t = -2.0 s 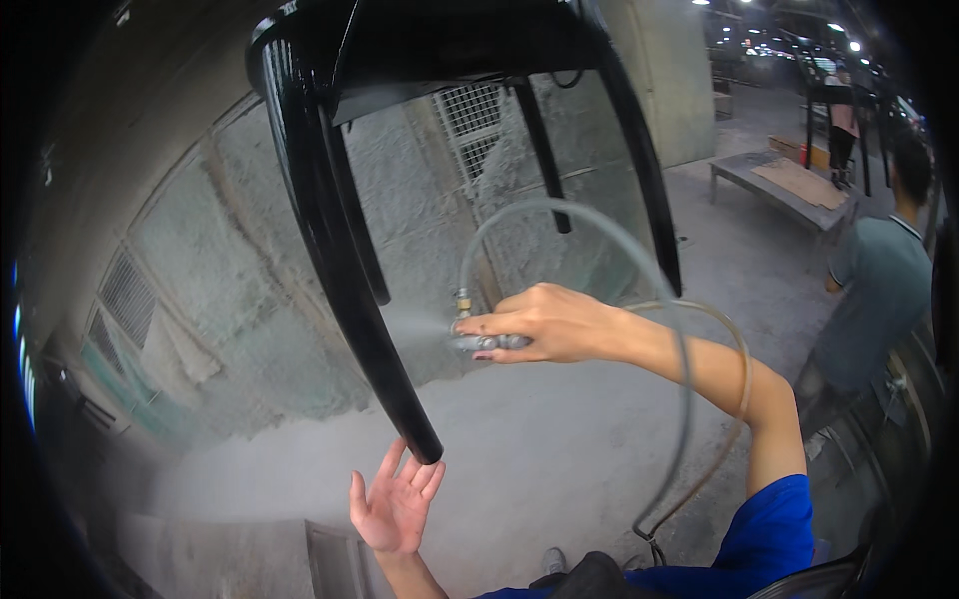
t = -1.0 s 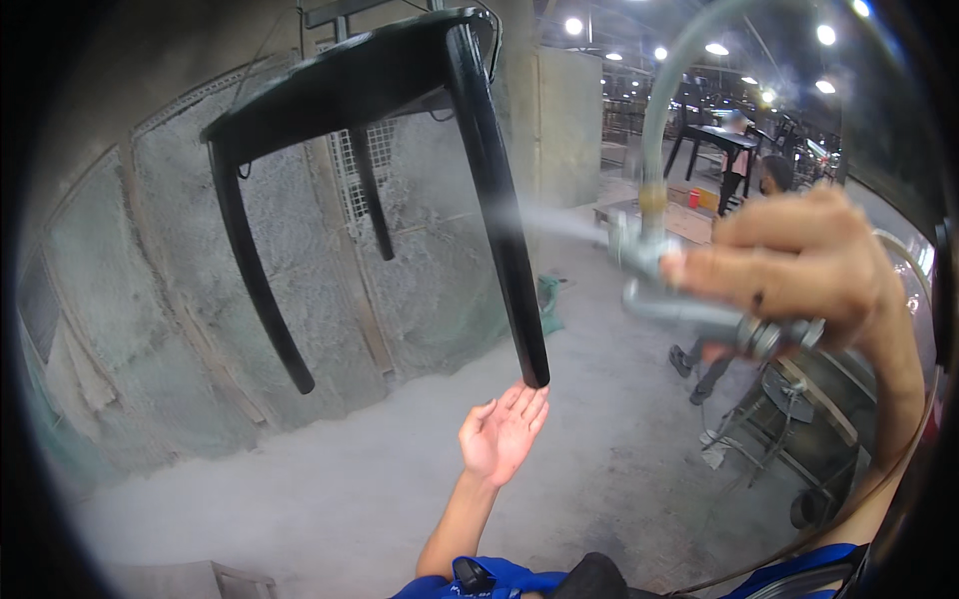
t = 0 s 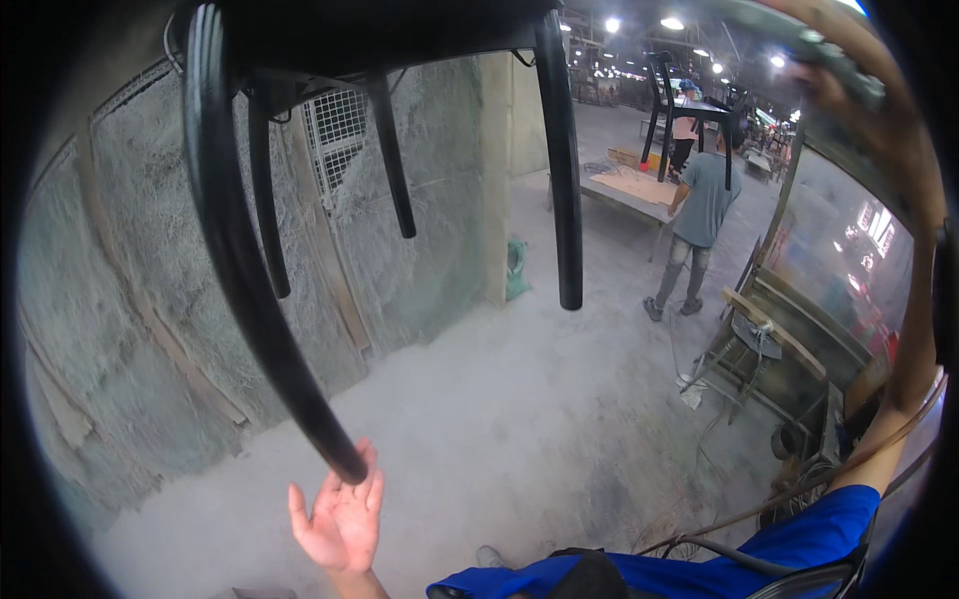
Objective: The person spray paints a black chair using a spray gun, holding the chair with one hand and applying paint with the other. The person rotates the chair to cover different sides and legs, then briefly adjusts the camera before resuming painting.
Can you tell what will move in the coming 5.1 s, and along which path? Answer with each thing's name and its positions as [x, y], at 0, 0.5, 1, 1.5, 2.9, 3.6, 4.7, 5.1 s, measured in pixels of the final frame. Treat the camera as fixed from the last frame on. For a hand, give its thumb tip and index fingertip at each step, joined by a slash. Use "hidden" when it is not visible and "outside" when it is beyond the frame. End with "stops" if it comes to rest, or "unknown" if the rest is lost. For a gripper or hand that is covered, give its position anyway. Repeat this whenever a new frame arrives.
silver spray gun with hoses: [802, 42] [657, 298] [707, 173] [704, 130] [594, 433] [364, 257] [463, 302] [561, 186]
black chair: [367, 37] [388, 80] [394, 30] [398, 31] [336, 121] [280, 145] [353, 100] [332, 106]
left hand: [290, 483]/[354, 448] [407, 473]/[479, 445] [414, 478]/[497, 451] [417, 484]/[494, 461] [348, 523]/[371, 499] [344, 460]/[381, 424] [354, 473]/[365, 430] [341, 473]/[355, 432]
right hand: [770, 96]/[733, 16] [664, 317]/[642, 284] [737, 201]/[698, 175] [700, 130]/[683, 105] [622, 421]/[580, 421] [372, 269]/[348, 248] [480, 306]/[449, 294] [589, 231]/[569, 180]

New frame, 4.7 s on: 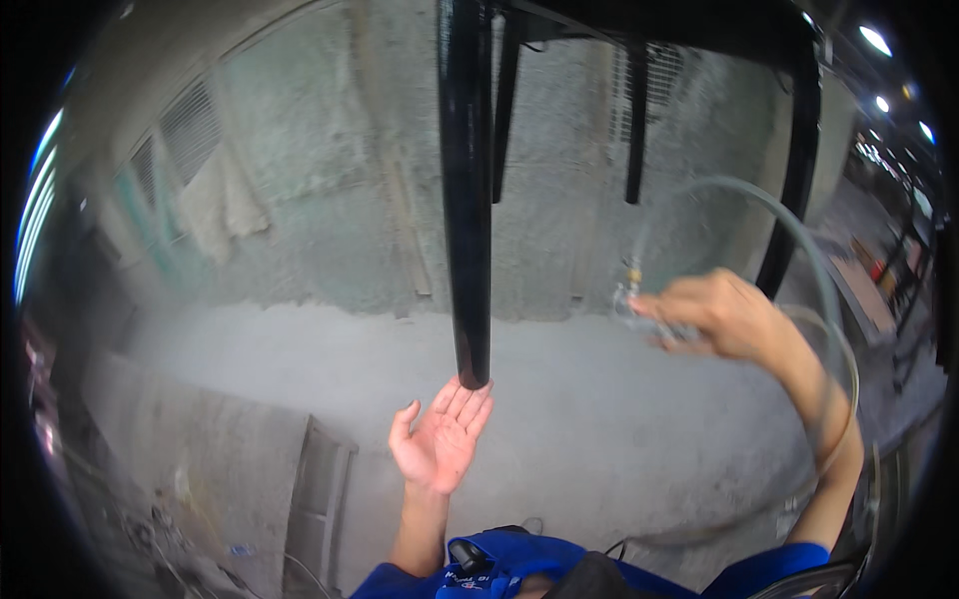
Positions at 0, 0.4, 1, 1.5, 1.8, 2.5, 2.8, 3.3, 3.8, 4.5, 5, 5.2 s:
silver spray gun with hoses: [647, 317] [833, 239] [769, 464] hidden hidden hidden [341, 125] [289, 110] hidden [673, 536] [532, 569] [538, 550]
black chair: [614, 30] [598, 34] [648, 20] outside outside outside stops
left hand: [412, 400]/[464, 372] [402, 391]/[453, 366] [429, 379]/[483, 375] [547, 353]/[592, 365] [635, 364]/[667, 381] [426, 503]/[421, 491] [414, 503]/[411, 501] [555, 467]/[555, 454] [405, 524]/[394, 524] [574, 474]/[574, 459] outside outside
right hand: [664, 336]/[637, 298] [834, 335]/[844, 239] [760, 512]/[779, 461] unknown

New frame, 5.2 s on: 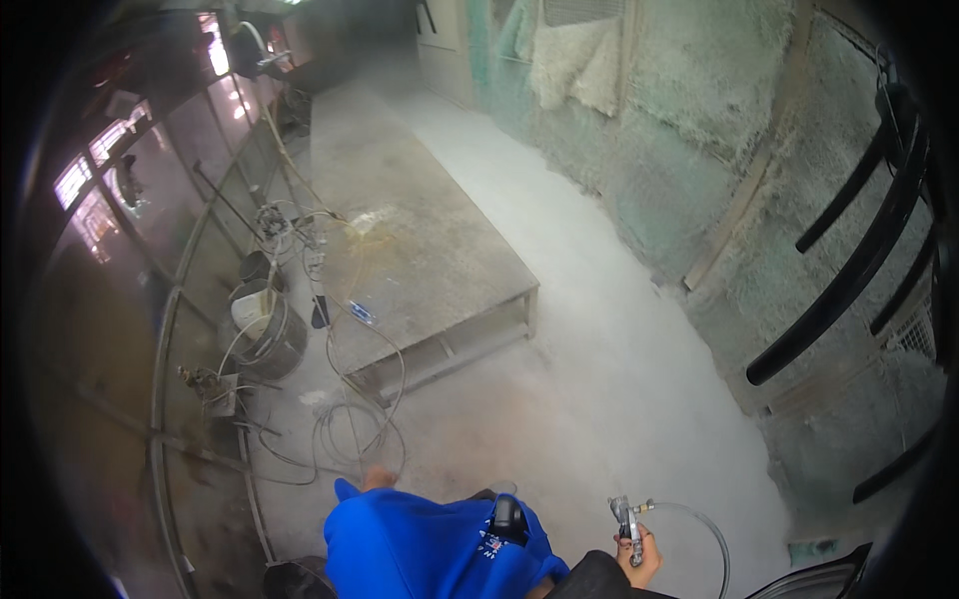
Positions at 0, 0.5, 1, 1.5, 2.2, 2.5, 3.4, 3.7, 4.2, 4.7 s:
silver spray gun with hoses: [626, 524] [670, 598] outside outside hidden hidden hidden hidden hidden hidden
left hand: [403, 470]/[386, 467] [677, 573]/outside outside outside unknown
right hand: [622, 535]/[629, 528] outside outside unknown

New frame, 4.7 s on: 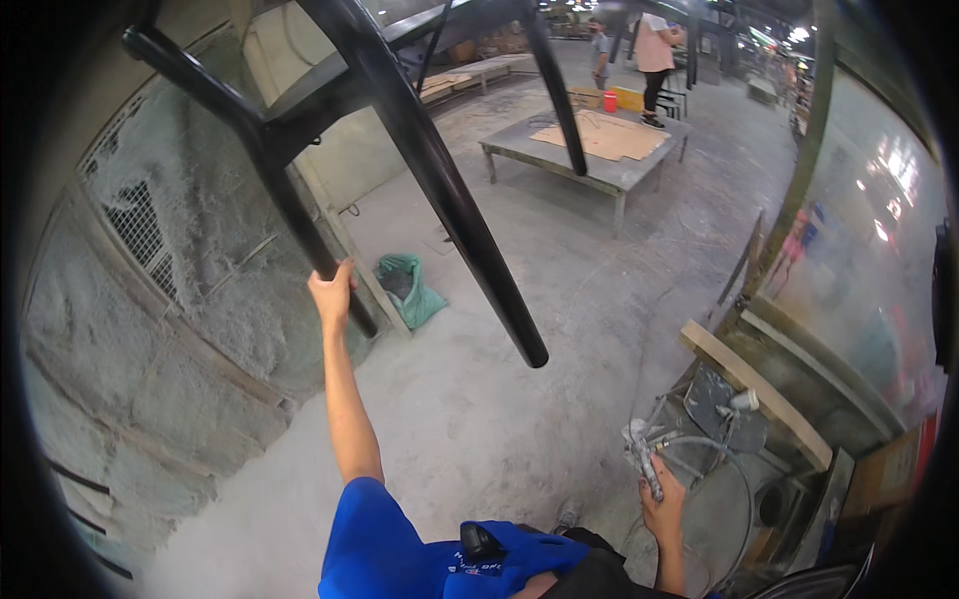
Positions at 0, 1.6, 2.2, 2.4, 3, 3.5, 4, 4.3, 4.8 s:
silver spray gun with hoses: [643, 452] [645, 451] [731, 283] [712, 333] [796, 367] [592, 296] [550, 427] [423, 441] [486, 503]
black chair: [382, 67] [306, 52] outside outside outside outside [259, 54] [118, 75] [250, 83]
left hand: [346, 258]/[342, 266] [398, 519]/[364, 514] unknown
right hand: [641, 483]/[652, 458] [645, 471]/[644, 442] [746, 312]/[705, 265] [701, 366]/[713, 293] [782, 417]/[797, 346] [601, 287]/[577, 280] [559, 422]/[536, 429] [446, 421]/[413, 444] [480, 500]/[466, 488]

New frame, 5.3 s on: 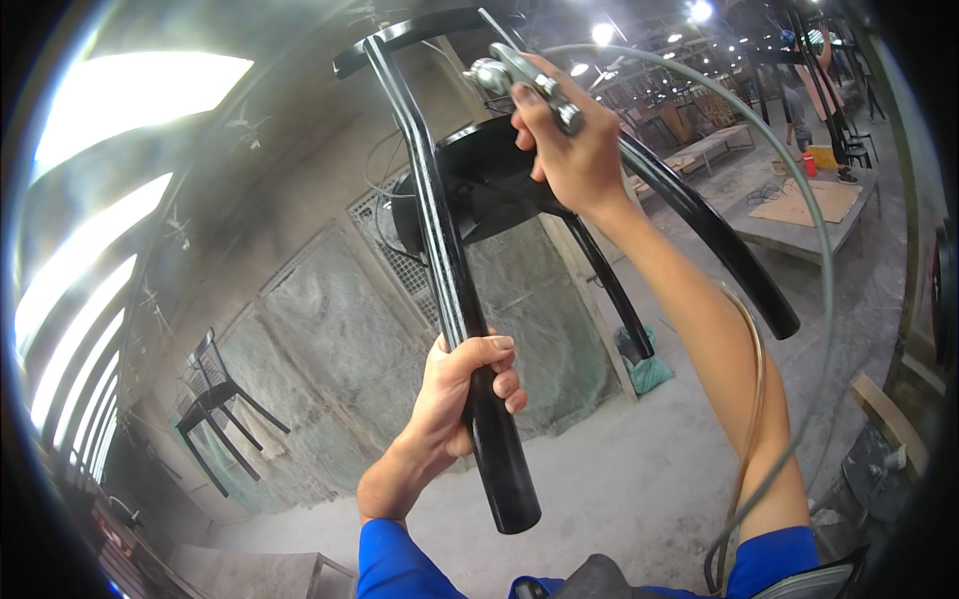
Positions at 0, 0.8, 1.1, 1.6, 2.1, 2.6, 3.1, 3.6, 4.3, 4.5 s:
silver spray gun with hoses: [524, 82] [397, 78] [458, 30] [565, 20] [647, 72] [707, 272] [639, 247] [622, 171] [647, 196] [681, 272]
black chair: [487, 180] [473, 189] [467, 185] [445, 185] [451, 194] [464, 227] [470, 227] [472, 209] [464, 220] [458, 220]
left hand: [505, 340]/[492, 343] [563, 307]/[551, 317] [518, 333]/[503, 336] [380, 407]/[395, 378] [425, 402]/[424, 384] [457, 372]/[449, 371] [458, 382]/[448, 382] [467, 380]/[465, 382] [460, 375]/[455, 378] [460, 376]/[451, 374]
right hand: [519, 95]/[520, 66] [379, 97]/[382, 60] [436, 34]/[442, 7] [556, 10]/[555, 5] [637, 77]/[644, 63] [714, 270]/[711, 261] [673, 233]/[643, 240] [644, 143]/[617, 161] [655, 175]/[642, 194] [688, 255]/[679, 271]

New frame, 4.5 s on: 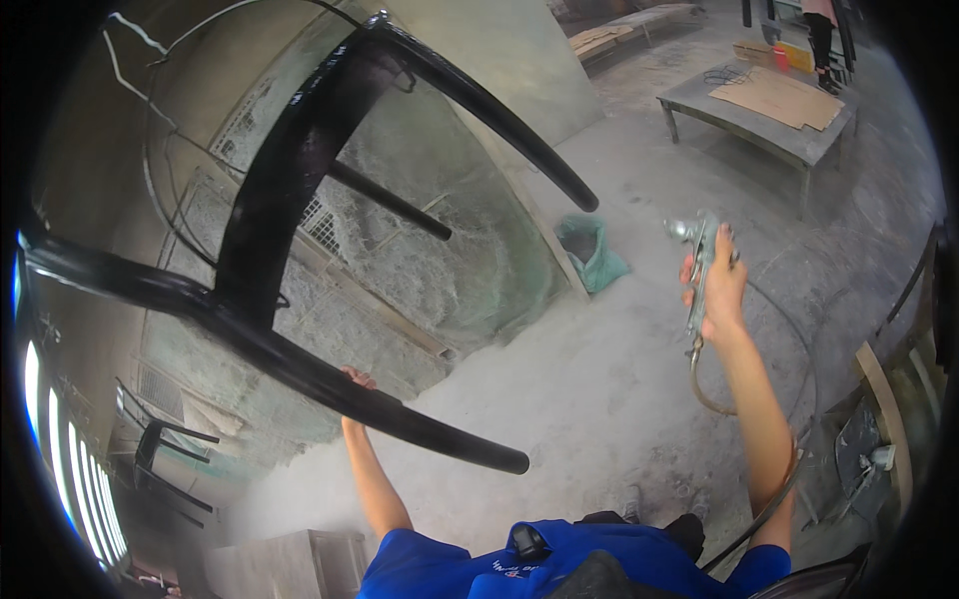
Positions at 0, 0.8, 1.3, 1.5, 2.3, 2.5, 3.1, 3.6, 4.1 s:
silver spray gun with hoses: [701, 252] [471, 213] [504, 297] [466, 328] [546, 301] [563, 359] [496, 481] [529, 515] [442, 480]
black chair: [292, 165] [244, 218] [200, 286] [170, 302] [248, 284] [248, 284] [251, 259] [247, 255] [249, 274]
left hand: [362, 377]/[351, 376] [368, 383]/[357, 383] [369, 384]/[356, 385] [375, 399]/[359, 383] [413, 525]/[412, 525] [350, 467]/[366, 462] [339, 451]/[379, 438] stops
right hand: [721, 228]/[697, 247] [477, 200]/[466, 210] [515, 279]/[498, 289] [480, 299]/[449, 314] [562, 282]/[520, 296] [582, 331]/[556, 350] [547, 510]/[495, 496] [537, 517]/[522, 508] [469, 476]/[439, 484]

